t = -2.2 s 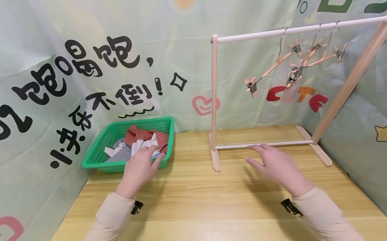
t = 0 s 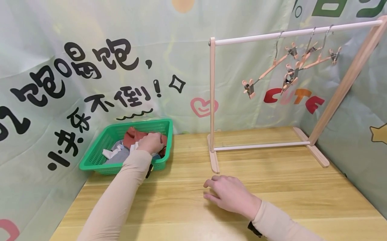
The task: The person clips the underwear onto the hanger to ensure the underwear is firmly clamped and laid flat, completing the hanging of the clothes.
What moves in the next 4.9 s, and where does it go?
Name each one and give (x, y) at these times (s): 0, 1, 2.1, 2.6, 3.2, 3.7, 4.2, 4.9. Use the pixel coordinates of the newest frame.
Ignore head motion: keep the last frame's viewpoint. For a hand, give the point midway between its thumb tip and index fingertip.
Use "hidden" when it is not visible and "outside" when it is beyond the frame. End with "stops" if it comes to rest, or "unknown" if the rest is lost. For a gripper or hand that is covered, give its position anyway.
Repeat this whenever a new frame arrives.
rust-red underwear with white waistband: (142, 139) (141, 139) (148, 141) (142, 139) (144, 134) (155, 131) (167, 128) (200, 162)
left hand: (164, 143) (160, 147) (148, 132) (139, 126) (135, 116) (142, 107) (157, 97) (185, 127)
right hand: (208, 193) (209, 198) (221, 185) (222, 185) (223, 184) (223, 182) (222, 181) (226, 183)

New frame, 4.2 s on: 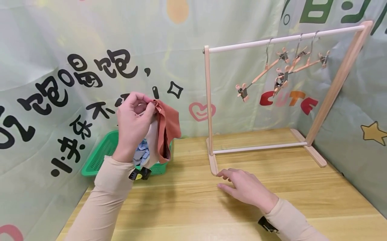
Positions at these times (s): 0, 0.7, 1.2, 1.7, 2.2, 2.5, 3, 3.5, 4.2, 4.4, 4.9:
rust-red underwear with white waistband: (164, 131) (197, 163) (201, 177) (204, 178) (203, 181) (196, 187) (193, 189) (195, 190) (196, 195) (197, 195) (200, 198)
left hand: (155, 102) (183, 130) (188, 179) (192, 195) (187, 193) (174, 196) (172, 192) (191, 166) (185, 177) (186, 181) (173, 183)
right hand: (220, 182) (224, 184) (224, 192) (230, 196) (229, 201) (222, 207) (220, 189) (213, 176) (214, 181) (219, 178) (219, 179)

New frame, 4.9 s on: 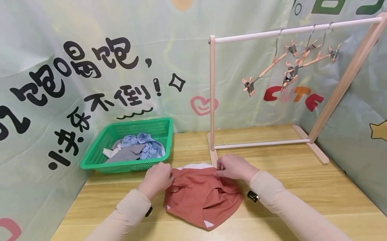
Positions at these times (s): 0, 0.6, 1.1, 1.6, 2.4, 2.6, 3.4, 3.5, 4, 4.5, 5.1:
rust-red underwear with white waistband: (201, 195) (201, 195) (192, 177) (193, 178) (193, 177) (193, 177) (195, 174) (195, 173) (197, 169) (198, 174) (214, 177)
left hand: (174, 179) (175, 180) (170, 161) unknown
right hand: (221, 176) (220, 179) (212, 163) (217, 154) (212, 164) (206, 162) (217, 169) (220, 169) (231, 178) (222, 192) (239, 174)

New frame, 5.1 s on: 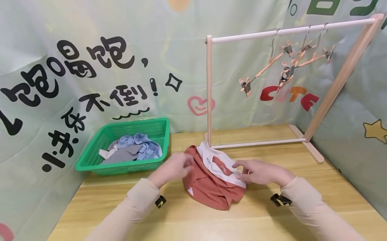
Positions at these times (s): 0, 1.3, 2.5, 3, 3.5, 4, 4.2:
rust-red underwear with white waistband: (212, 177) (192, 184) (191, 189) (190, 186) (190, 186) (193, 186) (194, 186)
left hand: (196, 169) (157, 190) (184, 228) (223, 228) (217, 226) (227, 225) (229, 228)
right hand: (237, 174) (231, 210) (229, 196) (221, 162) (219, 159) (222, 151) (221, 156)

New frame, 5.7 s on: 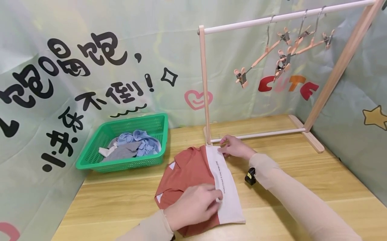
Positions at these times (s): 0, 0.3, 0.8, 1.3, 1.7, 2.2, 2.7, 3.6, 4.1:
rust-red underwear with white waistband: (197, 184) (199, 187) (202, 186) stops
left hand: (223, 204) (206, 189) (189, 164) (190, 165) (197, 188) (182, 195) (177, 174) (181, 174) (224, 219)
right hand: (223, 148) (225, 147) (230, 147) (229, 163) (227, 169) (232, 169) (232, 163) (227, 156) (228, 163)

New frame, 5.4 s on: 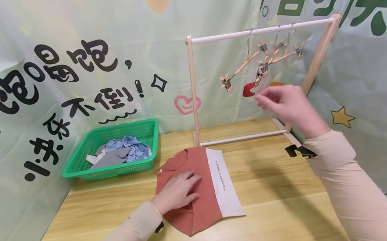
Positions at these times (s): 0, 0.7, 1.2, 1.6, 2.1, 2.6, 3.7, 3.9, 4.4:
wooden clip hanger: (284, 57) (283, 57) (286, 56) (288, 56) (297, 57) (300, 55) (301, 51) (302, 49) (305, 50)
right hand: (260, 101) (277, 63) (277, 60) (292, 54) (314, 63) (328, 58) (324, 57) (326, 55) (327, 56)

